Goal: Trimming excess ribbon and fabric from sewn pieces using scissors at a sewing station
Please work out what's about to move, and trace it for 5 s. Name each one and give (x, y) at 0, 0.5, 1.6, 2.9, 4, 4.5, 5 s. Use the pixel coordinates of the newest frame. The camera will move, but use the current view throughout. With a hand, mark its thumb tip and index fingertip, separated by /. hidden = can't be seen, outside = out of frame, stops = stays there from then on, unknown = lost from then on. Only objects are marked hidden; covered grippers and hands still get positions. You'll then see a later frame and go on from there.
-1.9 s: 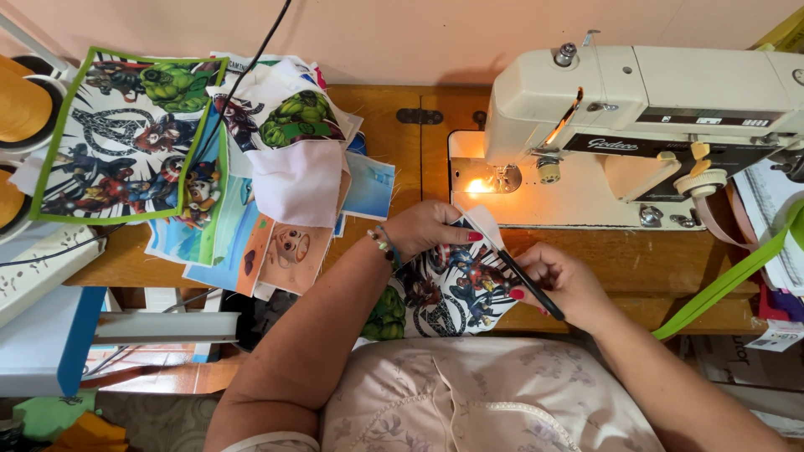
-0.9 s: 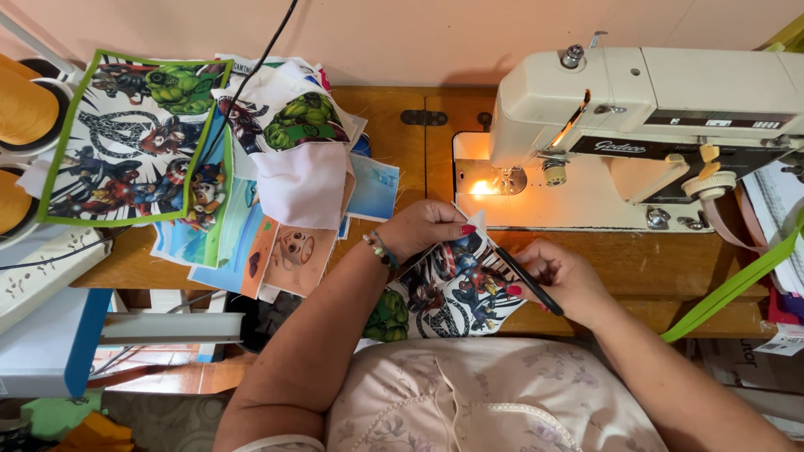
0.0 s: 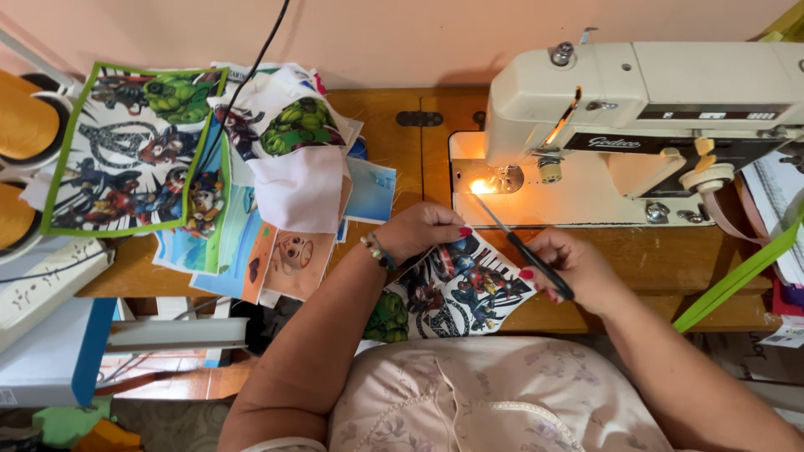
black-handled scissors: (518, 244) (592, 209) stops
unbordered Avengers print fabric piece: (452, 291) (464, 292) (432, 300) (436, 277) (442, 255) (443, 261) (443, 261)
green ribbon: (736, 279) (736, 279) (736, 279) (736, 279) (736, 279) (736, 279) (695, 298)
left hand: (466, 232)/(469, 235) (466, 274)/(471, 247) (261, 360)/(260, 371) (378, 287)/(386, 280) (351, 271)/(312, 226) (397, 352)/(402, 339) (405, 343)/(410, 322)
right hand: (524, 276)/(528, 253) (595, 251)/(600, 214) (508, 286)/(499, 262) (523, 243)/(519, 235) (535, 244)/(540, 220) (502, 327)/(514, 321) (495, 359)/(503, 343)

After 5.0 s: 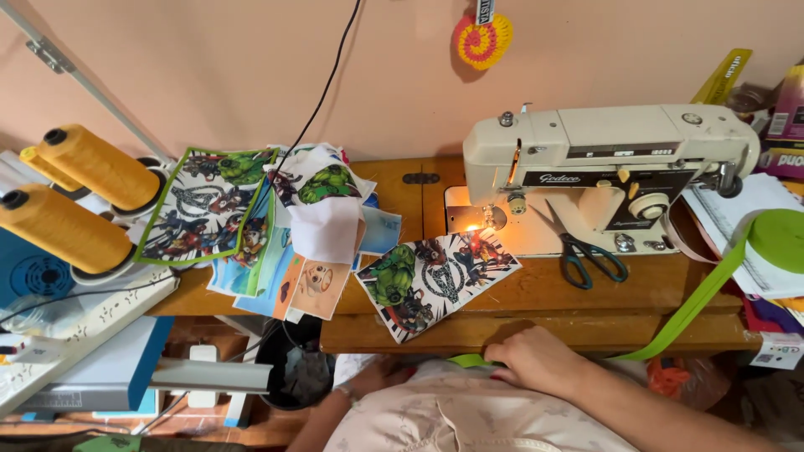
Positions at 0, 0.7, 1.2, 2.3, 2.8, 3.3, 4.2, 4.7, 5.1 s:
black-handled scissors: (569, 242) (569, 242) (569, 242) (575, 240) (588, 234) stops
green ribbon: (678, 321) (667, 333) (653, 341) (689, 317) (677, 330) (667, 336) stops
left hand: (413, 373)/(419, 358) (442, 363)/(449, 354) (424, 370)/(428, 374) (497, 392)/(474, 400) (486, 358)/(488, 359) (475, 343)/(481, 331) (506, 342)/(505, 300) (473, 329)/(480, 321) (470, 329)/(479, 325)
right hand: (492, 379)/(499, 363) (507, 371)/(492, 357) (582, 384)/(566, 368) (572, 272)/(586, 247) (535, 314)/(536, 316) (528, 308)/(512, 301) (510, 341)/(496, 352) (500, 344)/(494, 341) (526, 345)/(522, 332)

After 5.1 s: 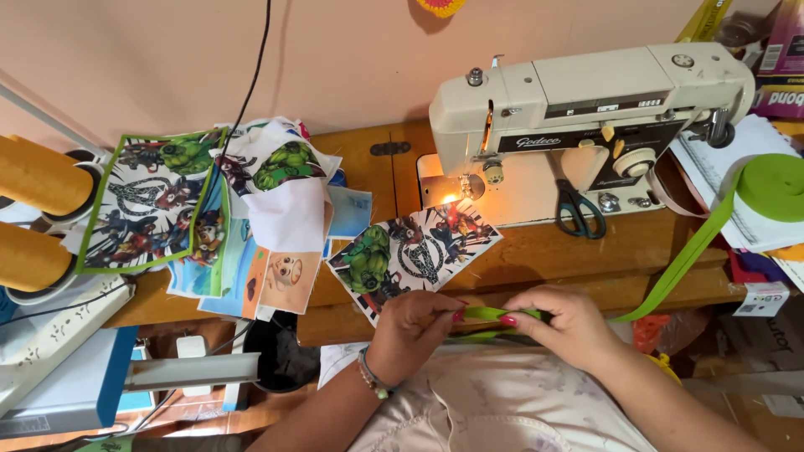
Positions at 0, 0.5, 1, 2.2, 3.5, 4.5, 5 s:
unbordered Avengers print fabric piece: (413, 257) (422, 255) (420, 254) (407, 247) (430, 267) (423, 277) (448, 296)
left hand: (451, 313)/(460, 308) (387, 223)/(376, 215) (396, 232)/(387, 223) (387, 274)/(398, 264) (450, 181)/(444, 151) (450, 225)/(445, 227) (481, 240)/(487, 245)
right hand: (511, 320)/(506, 308) (522, 314)/(520, 309) (516, 324)/(513, 322) (496, 328)/(498, 326) (506, 324)/(508, 325) (502, 319)/(505, 318) (534, 231)/(534, 218)

